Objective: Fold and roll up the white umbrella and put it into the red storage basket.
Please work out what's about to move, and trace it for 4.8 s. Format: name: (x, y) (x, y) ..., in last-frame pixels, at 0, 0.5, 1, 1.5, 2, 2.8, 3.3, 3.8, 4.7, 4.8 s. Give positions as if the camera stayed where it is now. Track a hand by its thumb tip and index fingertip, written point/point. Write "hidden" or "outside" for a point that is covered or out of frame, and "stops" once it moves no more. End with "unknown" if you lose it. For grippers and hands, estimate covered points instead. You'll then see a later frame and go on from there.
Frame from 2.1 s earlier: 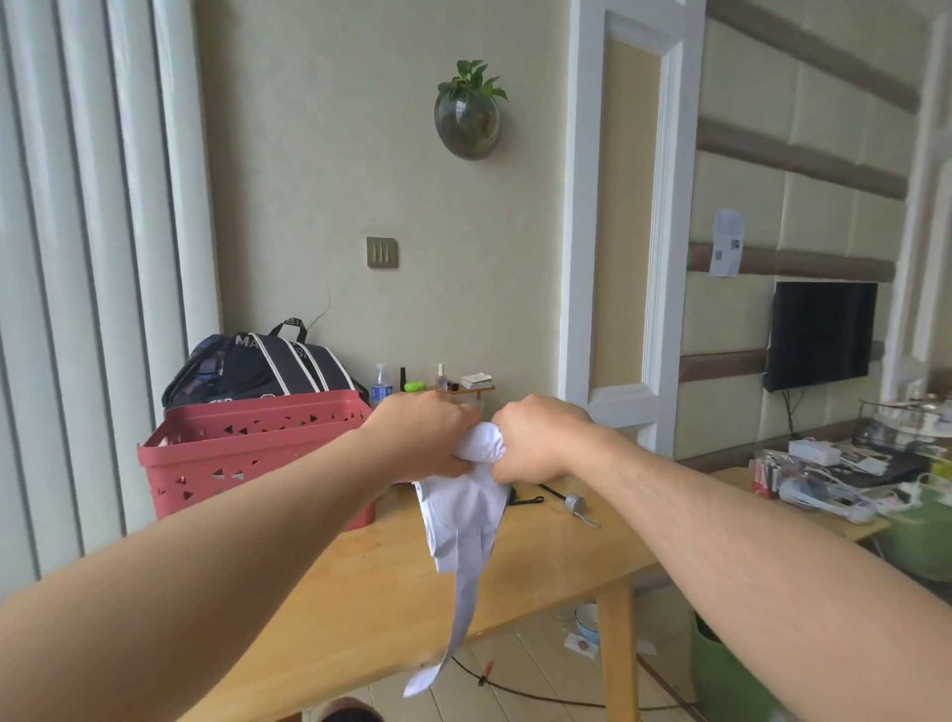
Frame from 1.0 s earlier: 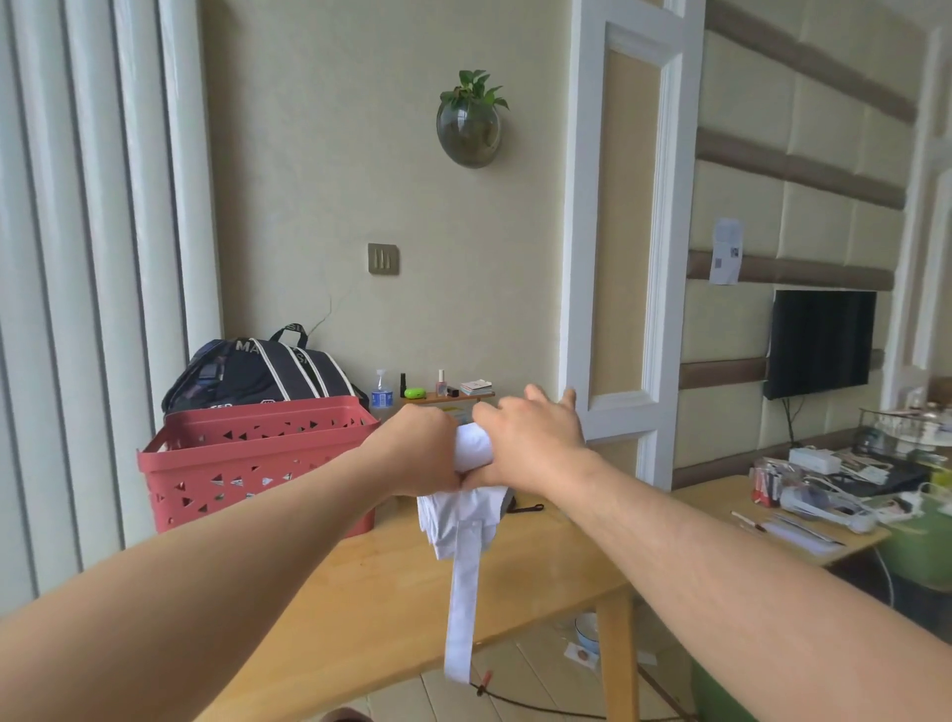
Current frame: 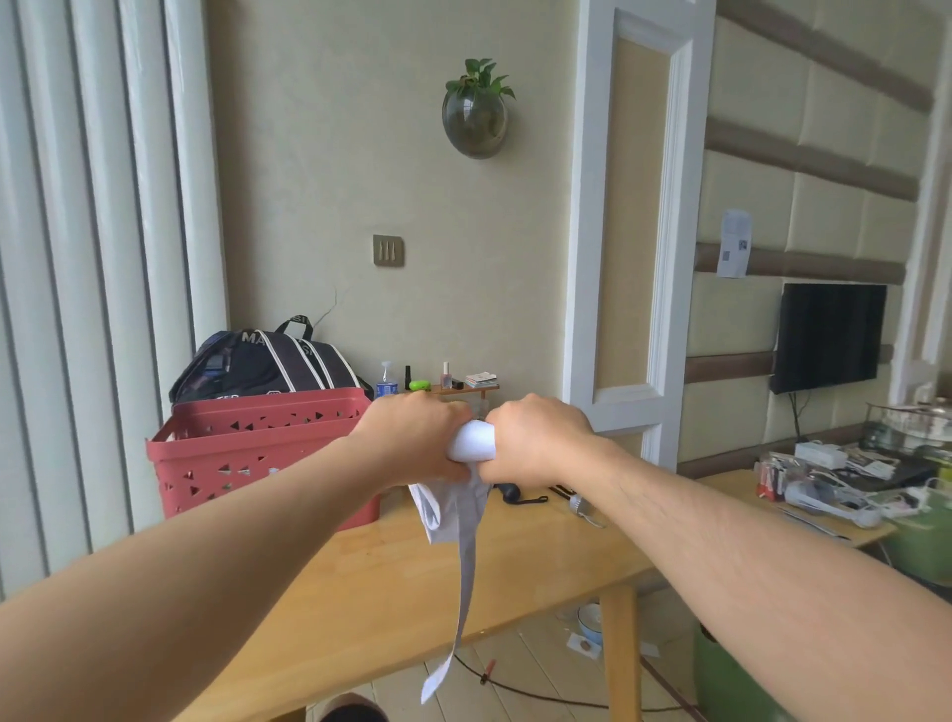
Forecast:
left hand: (469, 461)/(461, 424) (451, 449)/(434, 423) (449, 457)/(436, 432) (443, 453)/(445, 419) (448, 477)/(450, 427) (442, 450)/(432, 437) (445, 453)/(435, 421) (426, 455)/(430, 433) (442, 451)/(442, 418) (420, 456)/(431, 427)
right hand: (495, 462)/(505, 448) (497, 472)/(520, 456) (493, 449)/(480, 405) (502, 447)/(502, 430) (497, 467)/(504, 452) (493, 450)/(484, 414) (492, 457)/(508, 436) (505, 484)/(509, 473) (481, 455)/(507, 437) (482, 459)/(505, 444)

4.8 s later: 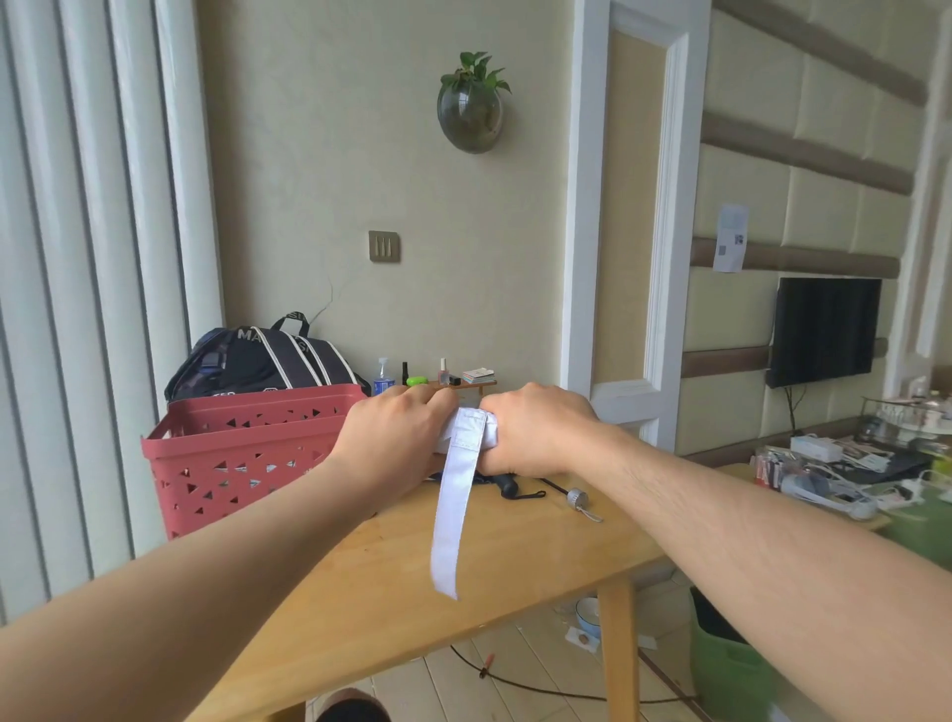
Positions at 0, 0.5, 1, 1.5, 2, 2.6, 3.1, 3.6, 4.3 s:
white umbrella: (472, 430) (472, 415) (480, 406) (490, 391) (457, 426) (458, 433) (450, 428) (473, 419) (479, 399)
left hand: (417, 452)/(428, 423) (437, 421)/(430, 423) (438, 466)/(457, 463) (467, 466)/(476, 492) (443, 444)/(450, 444) (448, 444)/(439, 402) (441, 438)/(418, 407) (441, 429)/(434, 409) (425, 376)/(446, 403)
right hand: (479, 454)/(502, 439) (477, 413)/(486, 398) (497, 396)/(523, 401) (510, 394)/(536, 393) (448, 461)/(465, 463) (456, 468)/(450, 487) (444, 481)/(450, 426) (468, 475)/(467, 460) (525, 408)/(526, 389)

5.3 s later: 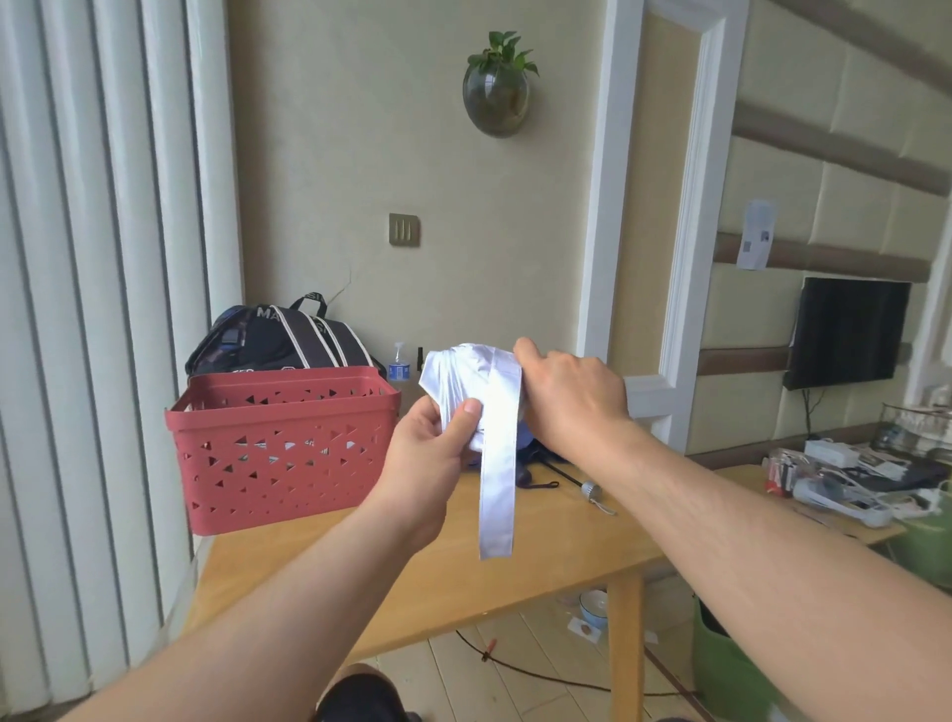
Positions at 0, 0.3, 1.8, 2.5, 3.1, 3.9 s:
white umbrella: (488, 387) (481, 386) (492, 402) (496, 398) (502, 377) (515, 375)
left hand: (476, 404)/(482, 408) (470, 400)/(469, 409) (457, 432)/(449, 432) (457, 398)/(462, 416) (500, 435)/(492, 466) (461, 454)/(464, 484)
right hand: (546, 389)/(534, 363) (528, 401)/(525, 386) (559, 399)/(543, 376) (581, 396)/(546, 364) (586, 376)/(556, 348) (584, 383)/(570, 369)

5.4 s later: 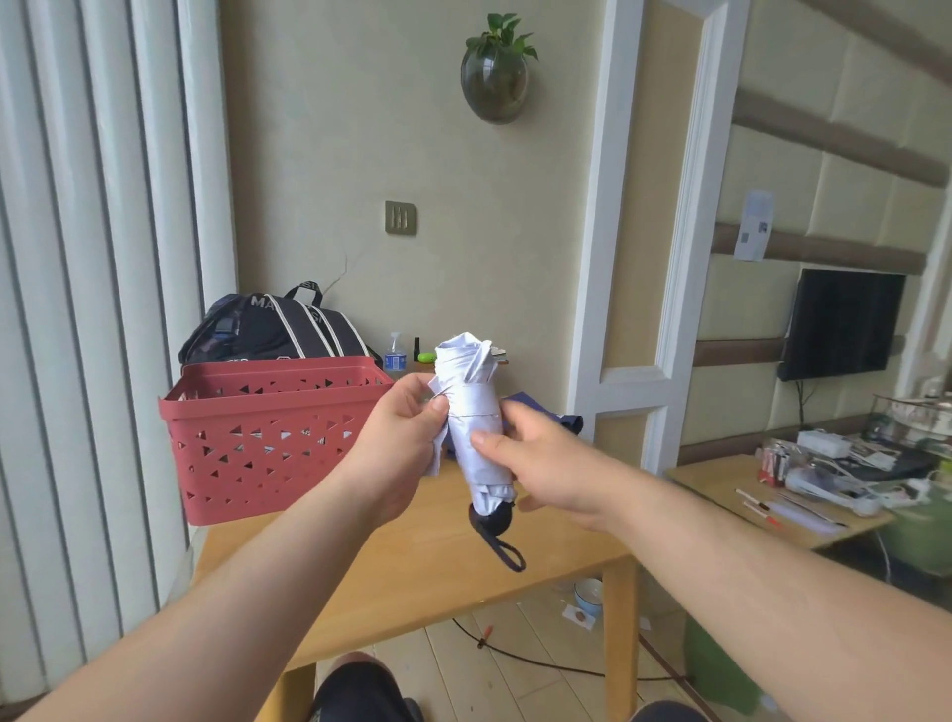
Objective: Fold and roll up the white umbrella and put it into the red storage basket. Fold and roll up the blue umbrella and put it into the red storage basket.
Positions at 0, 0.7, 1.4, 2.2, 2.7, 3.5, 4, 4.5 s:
white umbrella: (478, 427) (509, 424) (535, 417) (516, 428) (499, 442) (435, 394) (318, 346) (294, 428)
left hand: (447, 397)/(459, 392) (473, 418)/(463, 423) (505, 401)/(501, 399) (484, 405)/(465, 394) (482, 355)/(474, 348) (409, 339)/(414, 345) (291, 369)/(291, 339) (266, 445)/(263, 432)
right hand: (471, 432)/(466, 416) (507, 467)/(488, 416) (526, 450)/(508, 446) (504, 459)/(481, 446) (482, 482)/(485, 472) (474, 438)/(471, 409) (359, 347)/(352, 330) (336, 423)/(330, 412)

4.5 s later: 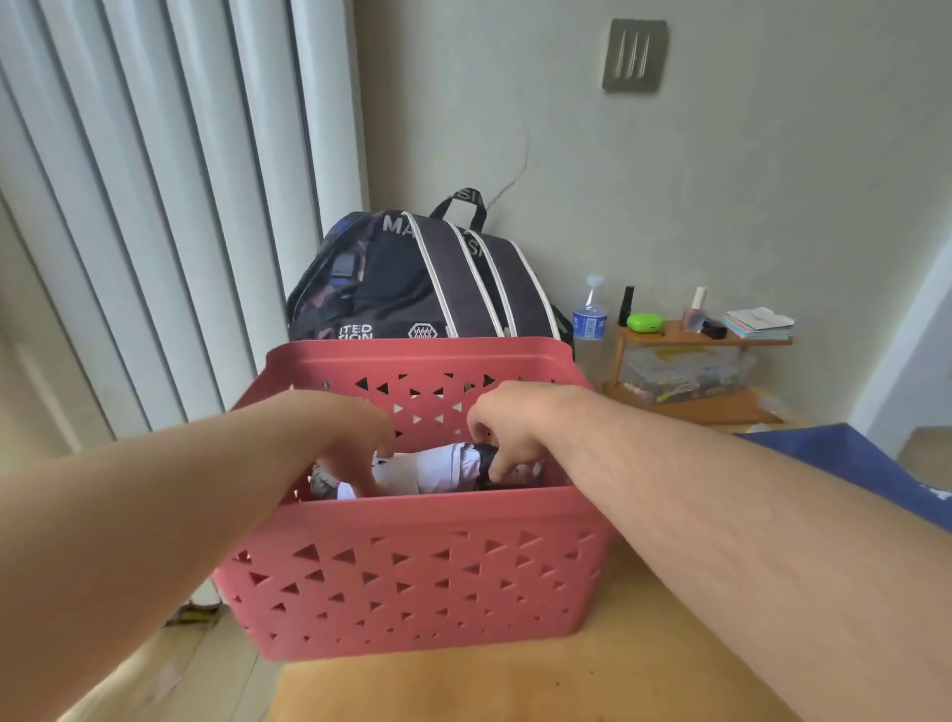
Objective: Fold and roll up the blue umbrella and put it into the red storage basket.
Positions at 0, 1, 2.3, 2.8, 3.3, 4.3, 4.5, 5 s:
blue umbrella: (840, 464) (840, 464) outside outside outside outside (870, 613) (841, 589)
silver-gray umbrella: (885, 628) (885, 628) (885, 628) (885, 628) (885, 628) (885, 628) (885, 628) outside
left hand: (382, 504)/(385, 458) (892, 600)/(909, 595) outside unknown
right hand: (498, 475)/(488, 444) outside outside outside outside outside outside outside

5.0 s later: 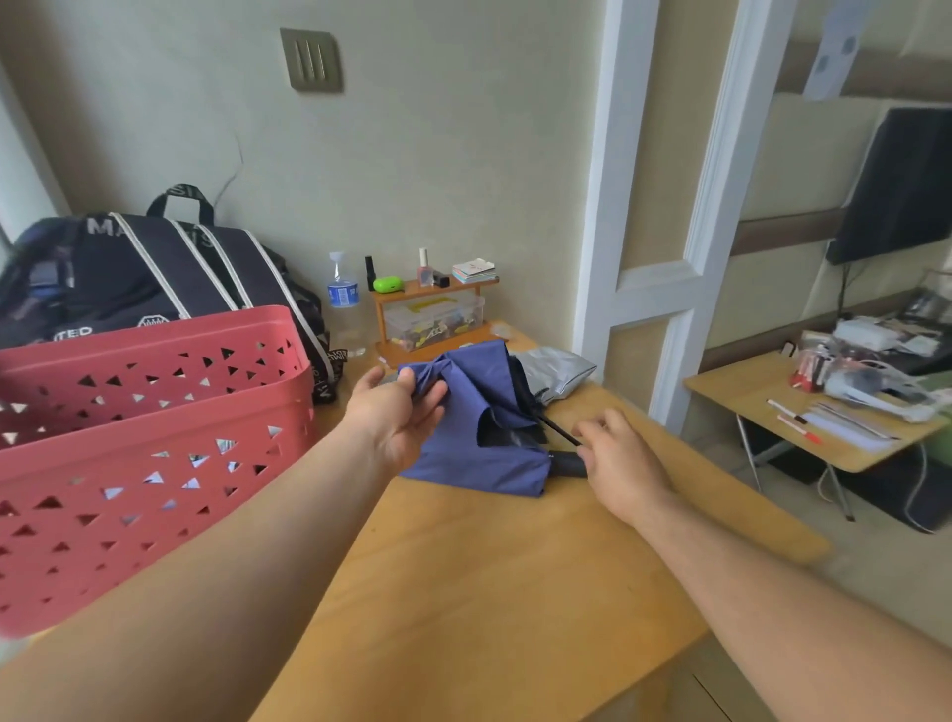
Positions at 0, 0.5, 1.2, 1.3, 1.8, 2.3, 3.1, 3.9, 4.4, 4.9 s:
blue umbrella: (473, 421) (477, 426) (471, 427) (469, 431) (470, 454) (472, 463) (461, 465) (459, 470) (452, 483) (461, 470)
silver-gray umbrella: (535, 375) (496, 357) (402, 390) stops
left hand: (409, 374)/(386, 364) (415, 367)/(421, 361) (411, 400)/(418, 378) (401, 415)/(422, 397) (465, 431)/(473, 405) (478, 458)/(469, 424) (399, 562)/(424, 519) (381, 545)/(397, 533) (403, 579)/(413, 571) (430, 522)/(448, 509)
right hand: (584, 447)/(581, 438) (612, 453)/(605, 427) (474, 406)/(475, 381) (496, 376)/(491, 377) (483, 348)/(471, 322) (473, 431)/(480, 419) (500, 564)/(499, 513) (531, 547)/(513, 540) (501, 545)/(478, 535) (466, 525)/(476, 483)

